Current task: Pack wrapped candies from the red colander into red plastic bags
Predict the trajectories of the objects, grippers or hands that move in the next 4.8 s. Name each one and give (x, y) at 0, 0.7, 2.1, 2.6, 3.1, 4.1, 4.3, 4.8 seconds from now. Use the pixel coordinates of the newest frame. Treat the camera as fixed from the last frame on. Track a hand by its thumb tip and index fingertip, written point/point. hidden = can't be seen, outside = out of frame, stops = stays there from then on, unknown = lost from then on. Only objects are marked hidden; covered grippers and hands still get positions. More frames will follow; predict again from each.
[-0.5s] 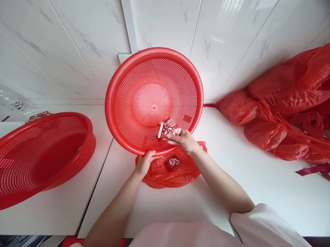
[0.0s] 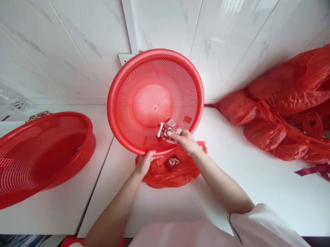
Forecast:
large red colander: (155, 103) (155, 104) (156, 105) (156, 106) (156, 106) (141, 103) (136, 101) (162, 102)
large red and white wrapped candy: (167, 132) (168, 133) (170, 132) (169, 132) (170, 135) (160, 162) stops
small red wrapped candy: hidden hidden hidden hidden hidden (156, 133) (156, 133) (167, 139)
left hand: (156, 150)/(157, 143) (156, 150)/(157, 141) (155, 149)/(157, 141) (155, 150)/(157, 141) (156, 149)/(157, 141) (149, 146)/(152, 138) (148, 146)/(150, 139) (158, 152)/(160, 147)
right hand: (169, 134)/(166, 132) (170, 132)/(170, 136) (170, 132)/(168, 131) (172, 127)/(169, 130) (168, 135)/(167, 132) (166, 154)/(163, 155) (167, 151)/(166, 154) (164, 145)/(164, 137)

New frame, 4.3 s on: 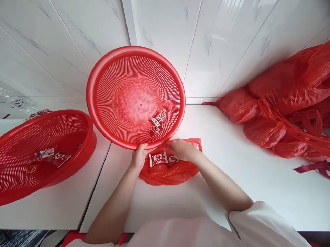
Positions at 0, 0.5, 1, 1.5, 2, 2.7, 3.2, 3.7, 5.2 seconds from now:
large red colander: (136, 99) (162, 99) (143, 98) (132, 96) (138, 96) (163, 101) (154, 102) (153, 103) (173, 105)
small red wrapped candy: (155, 130) (167, 137) (166, 138) (173, 143) (177, 151) (177, 151) (177, 151) hidden hidden
red and white wrapped candy: (160, 119) (160, 119) (160, 119) (160, 119) (160, 119) (177, 126) (175, 129) (176, 153) (180, 159)
small red and white wrapped candy: (155, 122) (155, 122) (155, 122) (155, 122) (155, 122) (155, 122) (155, 122) (155, 122) (173, 132)
left hand: (148, 143)/(150, 136) (158, 149)/(160, 144) (151, 145)/(154, 141) (145, 142)/(146, 137) (148, 144)/(149, 142) (157, 150)/(160, 148) (154, 147)/(157, 143) (154, 146)/(158, 142) (161, 152)/(165, 150)
right hand: (167, 148)/(165, 152) (164, 143)/(164, 135) (167, 144)/(163, 144) (172, 142)/(168, 146) (176, 140)/(178, 147) (173, 131)/(175, 120) (174, 128)/(170, 132) (180, 151)/(178, 149) (170, 135)/(171, 132)

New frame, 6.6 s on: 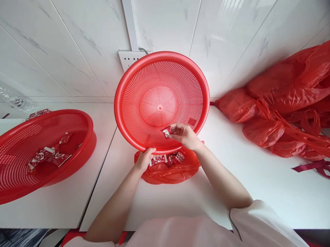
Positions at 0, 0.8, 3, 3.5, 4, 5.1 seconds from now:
large red colander: (162, 104) (147, 101) hidden outside (6, 171) (6, 171)
red plastic bag: (169, 167) (169, 167) (169, 167) (169, 167) (169, 167) (172, 162)
small red and white wrapped candy: (167, 132) (163, 160) (163, 167) (163, 167) (163, 167) hidden
left hand: (156, 148)/(160, 146) (149, 144)/(153, 140) unknown
right hand: (170, 137)/(168, 129) (170, 162)/(166, 164) (90, 206)/(87, 185) (72, 184)/(74, 168) unknown

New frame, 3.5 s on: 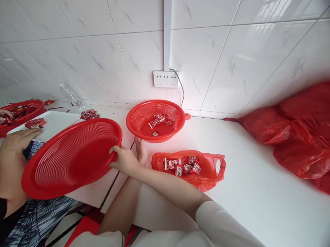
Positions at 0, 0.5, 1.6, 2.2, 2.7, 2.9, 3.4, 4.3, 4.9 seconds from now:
large red colander: (73, 156) (85, 141) stops
red plastic bag: (187, 169) (187, 169) (194, 154) (187, 158) (186, 160) (188, 162) (176, 154) (183, 155) (182, 156)

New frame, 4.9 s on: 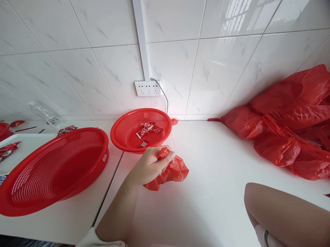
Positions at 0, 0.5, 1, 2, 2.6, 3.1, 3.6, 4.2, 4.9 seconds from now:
red plastic bag: (169, 171) (173, 174) (183, 197) (174, 190) (178, 181) (168, 179) (176, 156) (191, 161) (316, 143)
left hand: (175, 153)/(164, 164) (170, 154)/(177, 151) (184, 162)/(189, 144) (183, 157)/(188, 144) (186, 161)/(188, 142) (166, 143)/(174, 134) (138, 131)/(137, 117) (162, 139)/(161, 133) (159, 140)/(158, 136)

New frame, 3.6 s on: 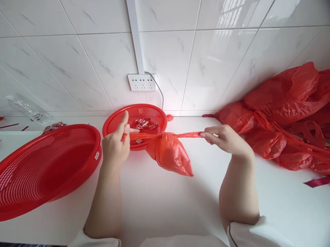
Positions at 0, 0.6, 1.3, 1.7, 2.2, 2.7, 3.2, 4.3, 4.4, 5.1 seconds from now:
red plastic bag: (171, 154) (186, 158) (300, 138) (276, 140) stops
small red colander: (135, 126) (135, 126) (135, 126) (136, 124) (145, 127) (150, 130) stops
bundle of red plastic bags: (284, 94) (284, 94) (284, 94) (284, 94) (284, 94) (284, 94) hidden (220, 119) (213, 123) (222, 122)
left hand: (131, 128)/(130, 113) (156, 135)/(155, 130) (153, 136)/(152, 133) (157, 139)/(157, 134) (151, 150)/(156, 144) (153, 157)/(158, 151) (154, 155)/(159, 150) (161, 153)/(164, 142) (175, 145)/(174, 128) (208, 133)/(211, 121)
right hand: (201, 136)/(212, 144) (181, 147)/(183, 134) (310, 132)/(322, 127) (259, 131)/(264, 127) (188, 119)/(185, 117) (242, 101)/(247, 95) unknown

